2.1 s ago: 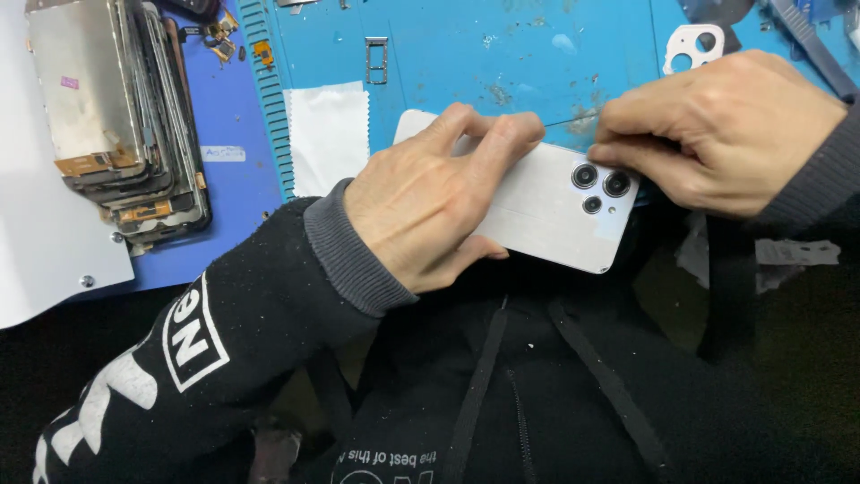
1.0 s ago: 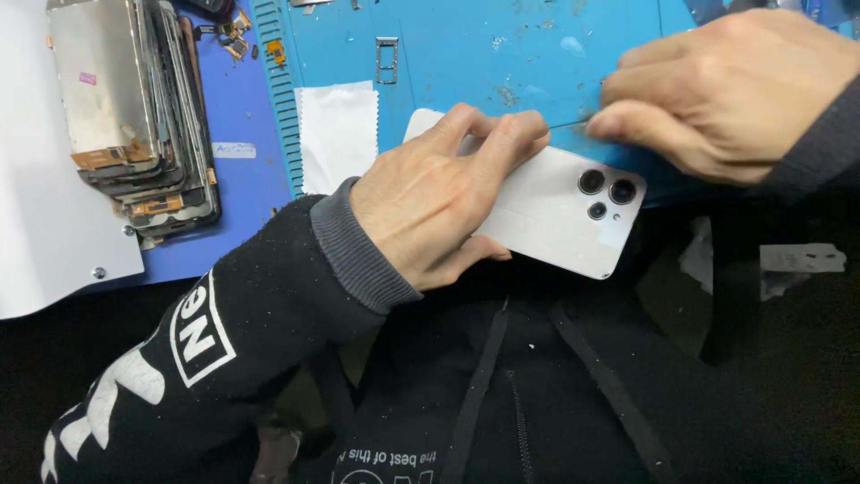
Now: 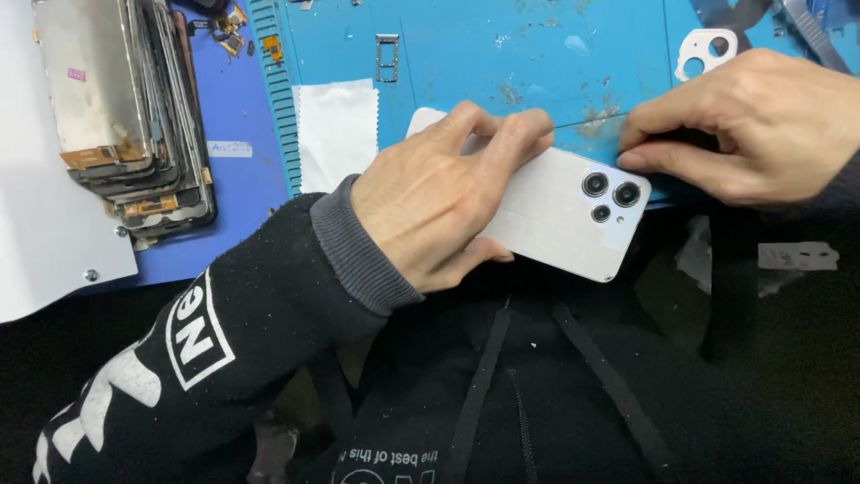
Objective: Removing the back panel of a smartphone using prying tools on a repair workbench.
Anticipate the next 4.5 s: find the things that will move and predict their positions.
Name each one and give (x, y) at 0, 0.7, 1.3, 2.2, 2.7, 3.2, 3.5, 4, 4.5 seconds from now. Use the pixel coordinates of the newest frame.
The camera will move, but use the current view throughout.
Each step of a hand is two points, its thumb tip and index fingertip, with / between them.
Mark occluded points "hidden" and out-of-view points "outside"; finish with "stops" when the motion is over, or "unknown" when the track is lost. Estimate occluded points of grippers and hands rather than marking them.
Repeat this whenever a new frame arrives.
thin translucent blue plastic pry sheet: hidden (650, 198) (650, 211) (646, 214) (643, 218) (642, 216) (640, 223) (639, 214) (635, 213)
left hand: (500, 249)/(540, 120) (494, 253)/(531, 121) (503, 257)/(532, 122) (506, 252)/(541, 128) (506, 251)/(542, 138) (500, 249)/(545, 137) (507, 248)/(551, 132) (501, 249)/(540, 131) (527, 257)/(569, 112)
right hand: (638, 168)/(630, 156) (655, 190)/(662, 183) (646, 205)/(648, 219) (656, 215)/(636, 241) (650, 210)/(629, 240) (653, 205)/(638, 240) (646, 209)/(629, 243) (647, 198)/(631, 232) (649, 200)/(633, 240)

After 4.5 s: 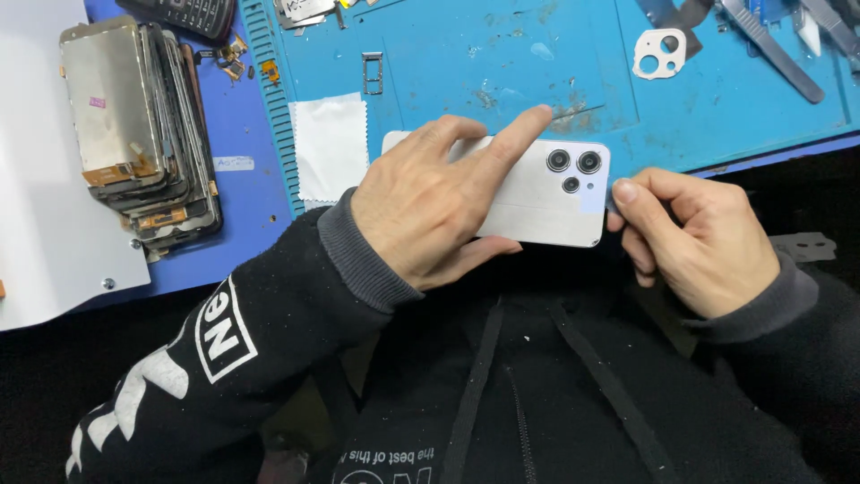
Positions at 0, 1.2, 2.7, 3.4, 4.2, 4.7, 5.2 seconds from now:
thin translucent blue plastic pry sheet: (614, 202) (620, 213) (617, 213) (613, 213) (624, 217) (623, 206) (622, 204)
left hand: (510, 246)/(536, 102) (518, 244)/(533, 109) (520, 242)/(530, 133) (514, 246)/(534, 138) (523, 235)/(543, 84) (541, 234)/(549, 122) (548, 223)/(537, 120)
right hand: (626, 188)/(615, 228) (621, 204)/(612, 227) (623, 206)/(604, 224) (618, 197)/(605, 216) (633, 209)/(619, 233) (622, 210)/(608, 205) (614, 209)/(604, 209)

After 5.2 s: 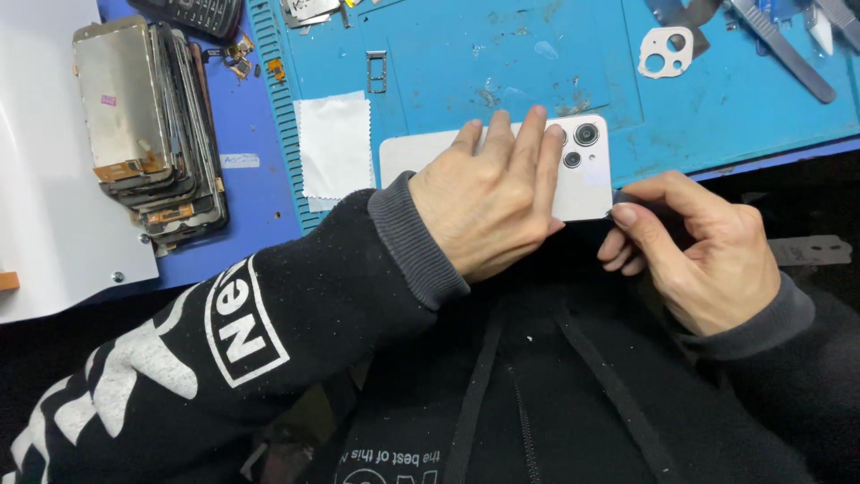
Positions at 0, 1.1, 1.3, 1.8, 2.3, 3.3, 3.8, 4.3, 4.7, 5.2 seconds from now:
white smartphone: (496, 176) (484, 173) (490, 172) (505, 160) (506, 158) (509, 166) (502, 171) (497, 172) (495, 176) (454, 184)
thin translucent blue plastic pry sheet: (630, 204) (620, 201) (629, 201) (637, 173) (730, 103) (564, 131) stops
left hand: (556, 223)/(545, 119) (548, 217)/(542, 129) (535, 196)/(549, 121) (516, 184)/(537, 116) (527, 176)/(513, 138) (505, 221)/(505, 186) (509, 209)/(511, 180) (510, 206)/(511, 185) (510, 191)/(505, 155) (436, 213)/(472, 169)
right hand: (623, 210)/(612, 210) (612, 209)/(602, 203) (633, 205)/(614, 200) (661, 172)/(637, 183) (752, 133)/(759, 122) (588, 203)/(554, 199) (567, 192)/(564, 172) (571, 184)/(574, 179) (565, 190)/(575, 181) (563, 193)/(568, 179)

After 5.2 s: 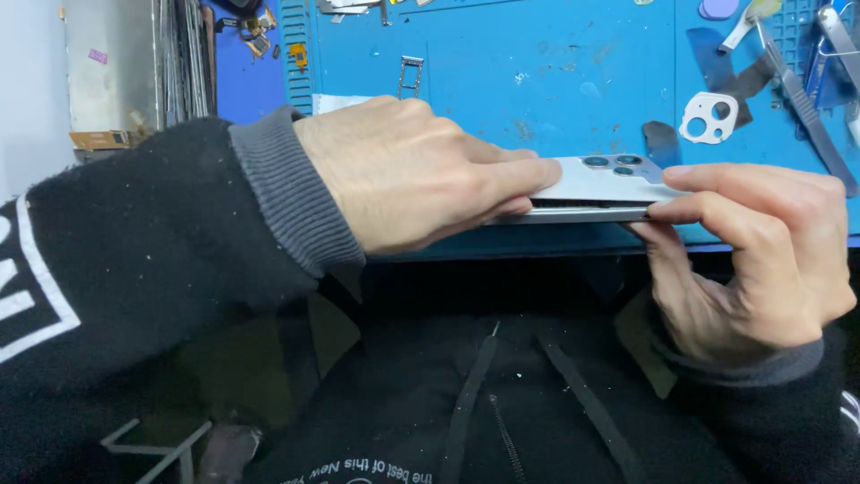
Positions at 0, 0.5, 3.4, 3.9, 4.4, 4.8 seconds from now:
white smartphone: (531, 187) (533, 190) (563, 170) (538, 145) (542, 118) (552, 132)
slim metal prying spatula: hidden hidden hidden outside outside (841, 301)
left hand: (510, 215)/(555, 173) (501, 193)/(557, 162) (572, 181)/(610, 166) (567, 164)/(586, 153) (579, 144)/(584, 140) (583, 181)/(588, 168)

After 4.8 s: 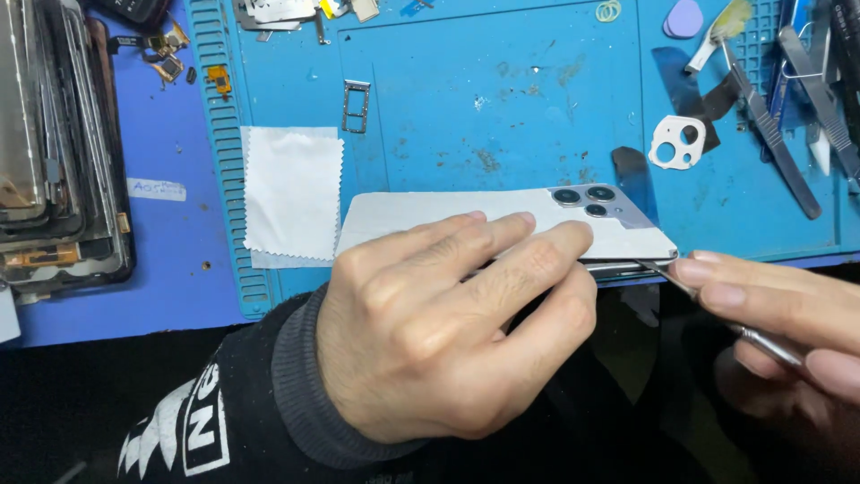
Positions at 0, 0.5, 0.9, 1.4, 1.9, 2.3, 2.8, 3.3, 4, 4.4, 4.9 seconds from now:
white smartphone: (505, 234) (496, 234) (496, 230) (496, 227) (494, 221) (498, 224) (504, 227) (579, 247) (562, 229) stops
slim metal prying spatula: (773, 347) (777, 283) (781, 281) (781, 264) (784, 263) (793, 257) (799, 249) (845, 282) (833, 276) (853, 298) (845, 275)
left hand: (539, 293)/(544, 280) (559, 267)/(570, 253) (599, 258)/(679, 156) (612, 232)/(678, 137) (603, 242)/(689, 132) (609, 244)/(690, 130) (609, 234)/(666, 143) (622, 260)/(700, 179) (592, 248)/(668, 177) (577, 260)/(694, 177) (597, 247)/(692, 169)
right hand: (768, 335)/(712, 294) (716, 270)/(761, 276) (727, 268)/(769, 284) (724, 256)/(758, 263) (735, 255)/(757, 267) (739, 252)/(765, 250) (720, 245)/(752, 246) (727, 241)/(756, 202) (708, 253)/(734, 213) (729, 242)/(764, 228) (725, 230)/(763, 221)

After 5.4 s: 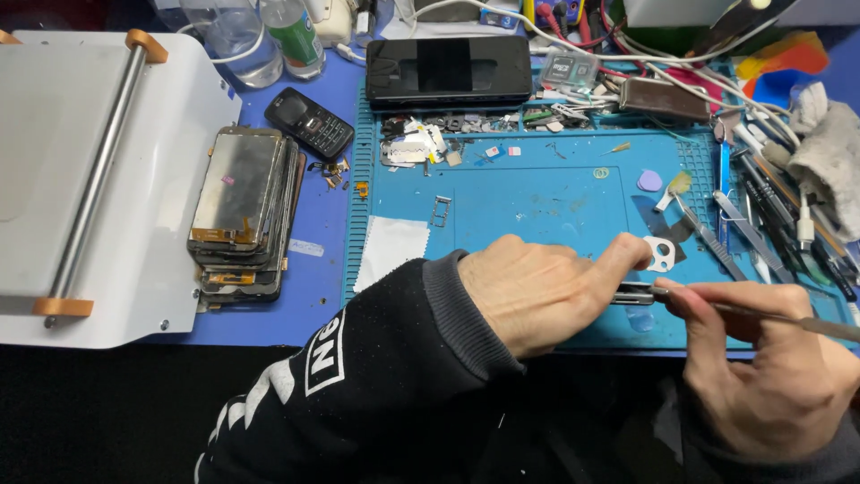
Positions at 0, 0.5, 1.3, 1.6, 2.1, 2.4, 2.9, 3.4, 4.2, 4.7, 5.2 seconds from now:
white smartphone: (559, 289) (522, 282) (522, 278) (526, 286) (526, 285) (530, 292) (538, 286) (548, 290) (537, 297) (525, 296) (523, 295)
slim metal prying spatula: (759, 315) (733, 321) (728, 353) (733, 353) (728, 314) (731, 327) (711, 392) (704, 400) (699, 357) (695, 364) (691, 342)
left hand: (597, 295)/(635, 249) (573, 289)/(609, 239) (579, 295)/(598, 253) (580, 301)/(597, 262) (576, 294)/(600, 254) (583, 306)/(608, 267) (580, 340)/(601, 296) (583, 330)/(595, 299) (575, 328)/(591, 303) stops
right hand: (675, 293)/(707, 294) (705, 310)/(716, 311) (692, 335)/(721, 332) (698, 332)/(717, 334) (692, 307)/(712, 305) (707, 319)/(715, 327) (659, 370)/(644, 381) (680, 394)/(613, 373) (676, 341)/(669, 335) (671, 333)/(664, 340) (677, 330)/(666, 334)

